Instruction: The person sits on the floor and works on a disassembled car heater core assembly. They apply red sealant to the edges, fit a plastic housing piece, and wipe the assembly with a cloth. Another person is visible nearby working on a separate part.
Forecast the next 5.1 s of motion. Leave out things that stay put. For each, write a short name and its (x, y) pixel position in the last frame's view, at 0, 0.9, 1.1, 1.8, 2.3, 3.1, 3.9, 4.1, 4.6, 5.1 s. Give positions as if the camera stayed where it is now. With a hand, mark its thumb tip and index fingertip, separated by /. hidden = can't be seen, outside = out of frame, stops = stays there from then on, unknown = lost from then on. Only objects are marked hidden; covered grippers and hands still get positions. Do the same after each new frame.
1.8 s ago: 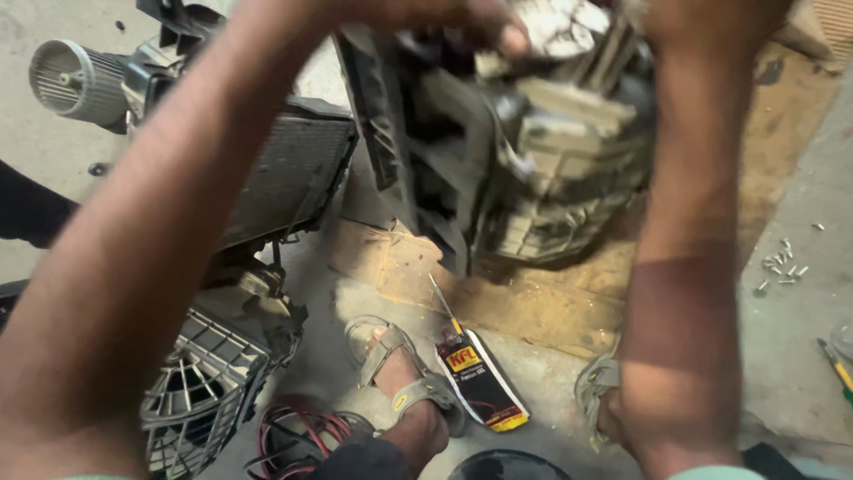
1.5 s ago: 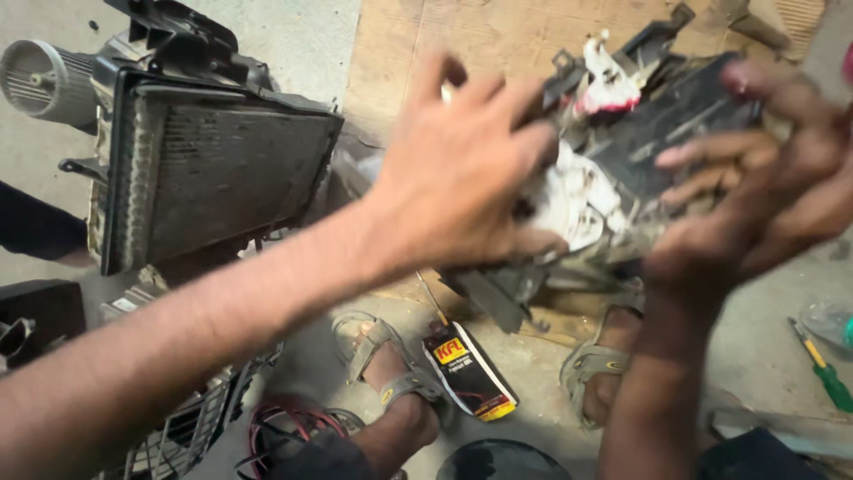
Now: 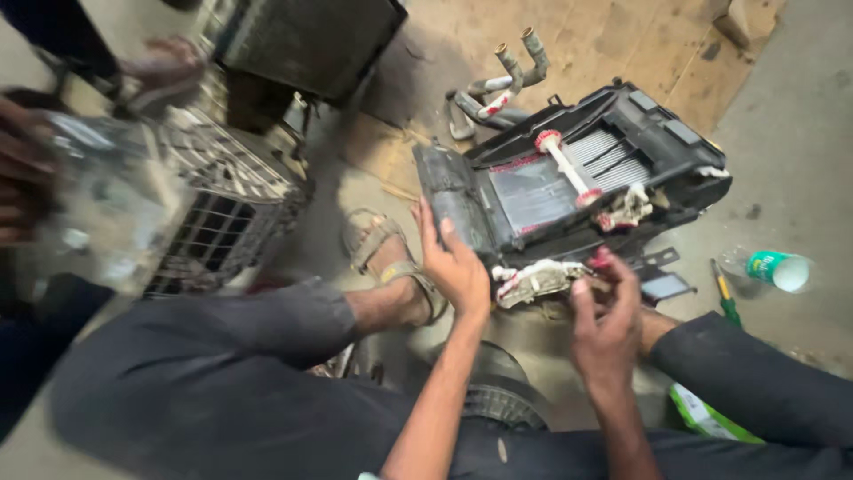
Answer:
black plastic heater core assembly: (573, 187) (566, 252) (560, 252) (565, 260) (577, 263) (567, 266) (546, 242) (548, 241) (552, 233) (548, 218)
left hand: (444, 224)/(422, 201) (462, 295)/(430, 293) (444, 316)/(423, 308) (442, 299)/(424, 300) (459, 298)/(439, 298) (445, 305)/(430, 305) (444, 311)/(431, 309) (445, 315)/(436, 309) (456, 294)/(445, 290) (447, 278)/(432, 272)
right hand: (586, 281)/(610, 251) (580, 353)/(565, 328) (585, 358)/(564, 336) (607, 415)/(583, 377) (632, 385)/(634, 368) (592, 388)/(597, 369) (580, 412)/(569, 371) (553, 414)/(554, 353) (566, 418)/(563, 363) (540, 390)/(534, 341)

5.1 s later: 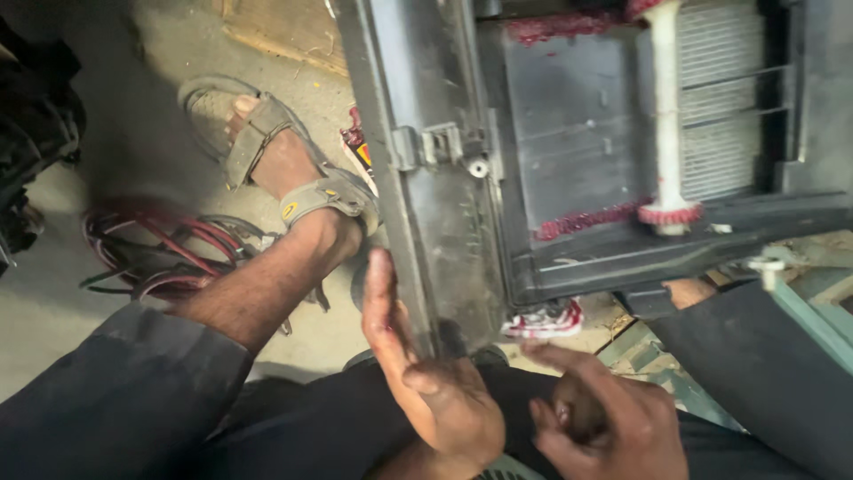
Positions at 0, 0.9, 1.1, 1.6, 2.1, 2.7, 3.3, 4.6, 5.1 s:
black plastic heater core assembly: (600, 127) (594, 67) outside stops
left hand: (405, 380)/(377, 265) (236, 138)/(254, 56) (222, 81)/outside (483, 209)/(439, 130) (321, 115)/(313, 35) (343, 162)/(364, 83) (376, 196)/(404, 132) (344, 172)/(369, 99) (327, 140)/(339, 79)
right hand: (539, 409)/(538, 343) (558, 414)/(592, 341) (567, 413)/(615, 349) (600, 343)/(631, 316) (527, 260)/(563, 252) (565, 217)/(588, 226) (630, 204)/(670, 197) (552, 214)/(590, 227) (578, 239)/(701, 166)

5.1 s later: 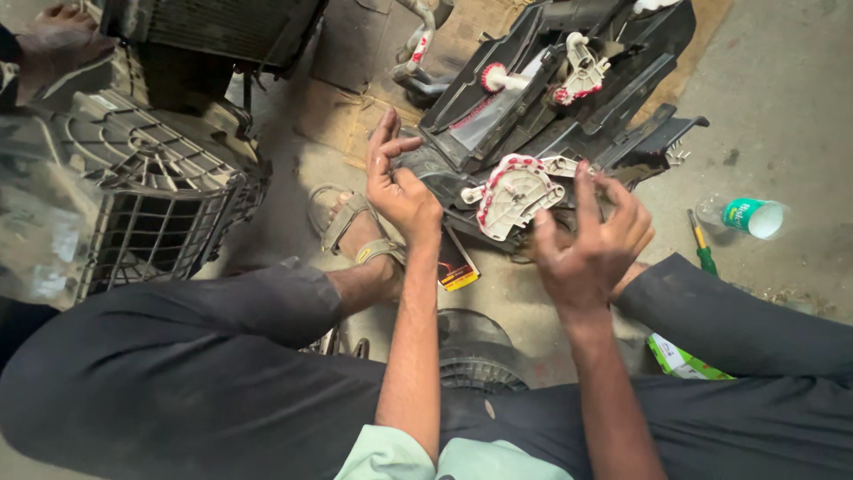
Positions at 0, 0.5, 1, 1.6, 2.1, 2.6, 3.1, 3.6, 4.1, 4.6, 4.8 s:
right hand: (538, 211)/(581, 161) (510, 213)/(516, 148) (584, 186)/(507, 173) (528, 227)/(521, 170) (532, 239)/(514, 173) (534, 249)/(500, 195) (543, 254)/(494, 211) (567, 269)/(535, 233) (546, 259)/(518, 230) (529, 248)/(505, 226) (527, 250)/(510, 222)

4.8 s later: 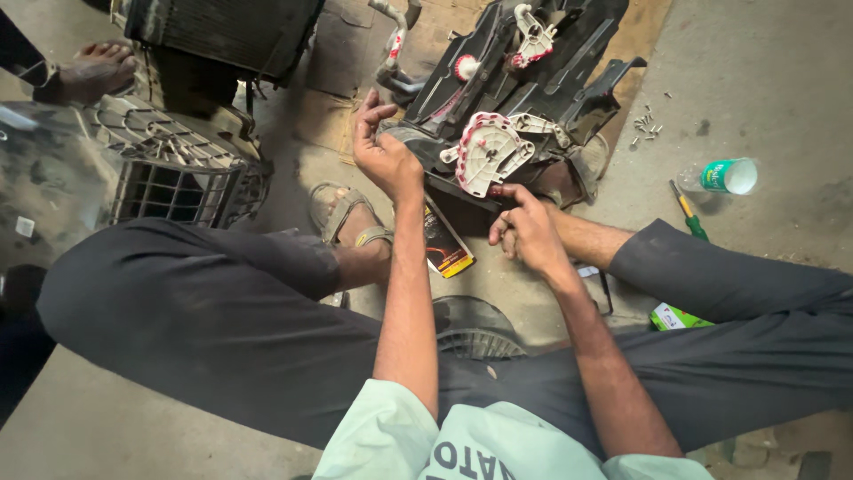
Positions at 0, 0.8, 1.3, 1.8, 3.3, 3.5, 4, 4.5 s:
left hand: (387, 143)/(393, 111) (388, 135)/(395, 104) (388, 133)/(394, 102) (387, 131)/(394, 101) (407, 134)/(417, 111) stops
right hand: (508, 212)/(491, 191) (505, 210)/(489, 191) (512, 199)/(491, 189) (526, 200)/(497, 188) (559, 211)/(503, 173) (569, 206)/(503, 183) (556, 170)/(466, 172) (495, 118)/(503, 109)

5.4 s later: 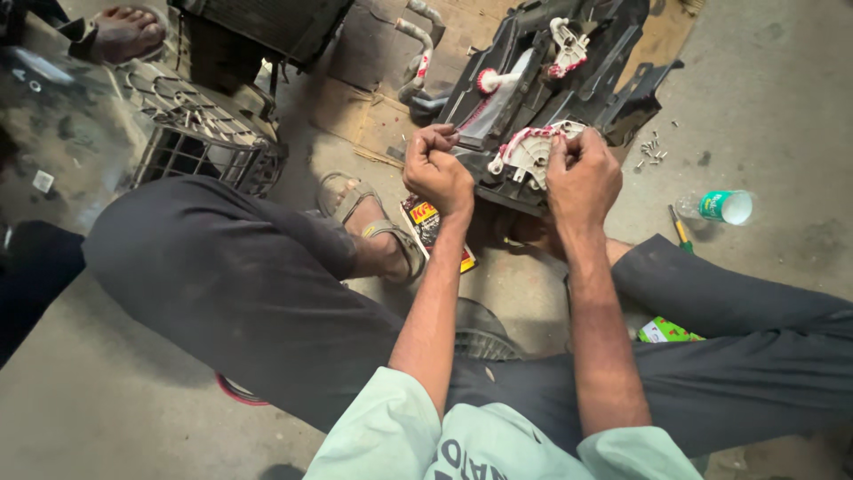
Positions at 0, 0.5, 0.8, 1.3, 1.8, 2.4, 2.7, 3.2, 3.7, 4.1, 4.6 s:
left hand: (432, 144)/(442, 145) (432, 149)/(439, 144) (432, 148)/(442, 141) (434, 148)/(442, 144) (429, 156)/(437, 146) (421, 162)/(427, 144) (426, 162)/(431, 149) stops
right hand: (556, 135)/(570, 152) (525, 137)/(517, 129) (527, 148)/(501, 151) (584, 125)/(557, 119) (618, 164)/(612, 140) (614, 172)/(611, 142) (618, 166)/(598, 119) (611, 185)/(592, 142) (606, 169)/(599, 133) (620, 173)/(615, 140) (624, 190)/(596, 149)

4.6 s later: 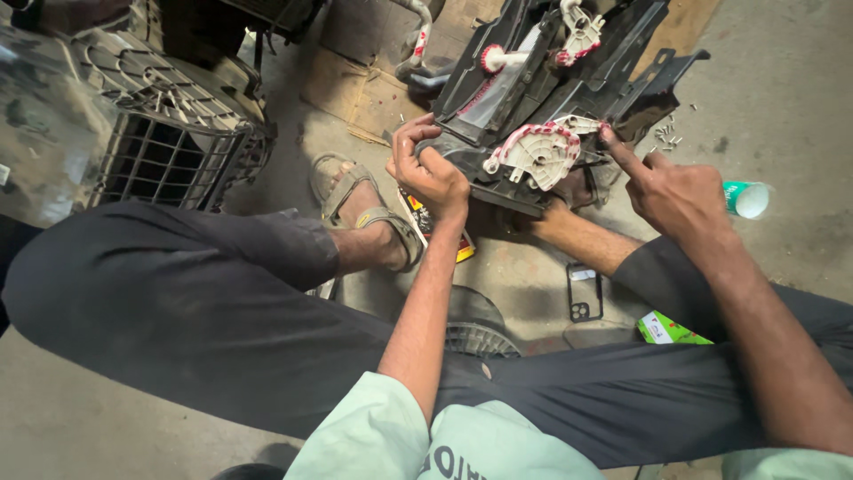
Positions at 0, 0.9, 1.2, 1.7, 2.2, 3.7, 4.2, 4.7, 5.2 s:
black plastic heater core assembly: (552, 85) (552, 85) (552, 85) (552, 85) (552, 85) (553, 76) (548, 75) (543, 72) (554, 66)
left hand: (428, 148)/(436, 133) (429, 148)/(435, 133) (429, 146)/(435, 132) (432, 145)/(438, 130) (431, 144)/(440, 130) (416, 125)/(426, 126) (414, 123)/(423, 120) (414, 63)/(425, 65) (417, 64)/(426, 67)
right hand: (634, 181)/(607, 136) (610, 180)/(613, 121) (607, 184)/(604, 130) (591, 154)/(595, 140) (559, 131)/(566, 149) (545, 181)/(550, 162) (527, 173)/(539, 159) (552, 169)/(565, 158) (556, 151)/(587, 128)

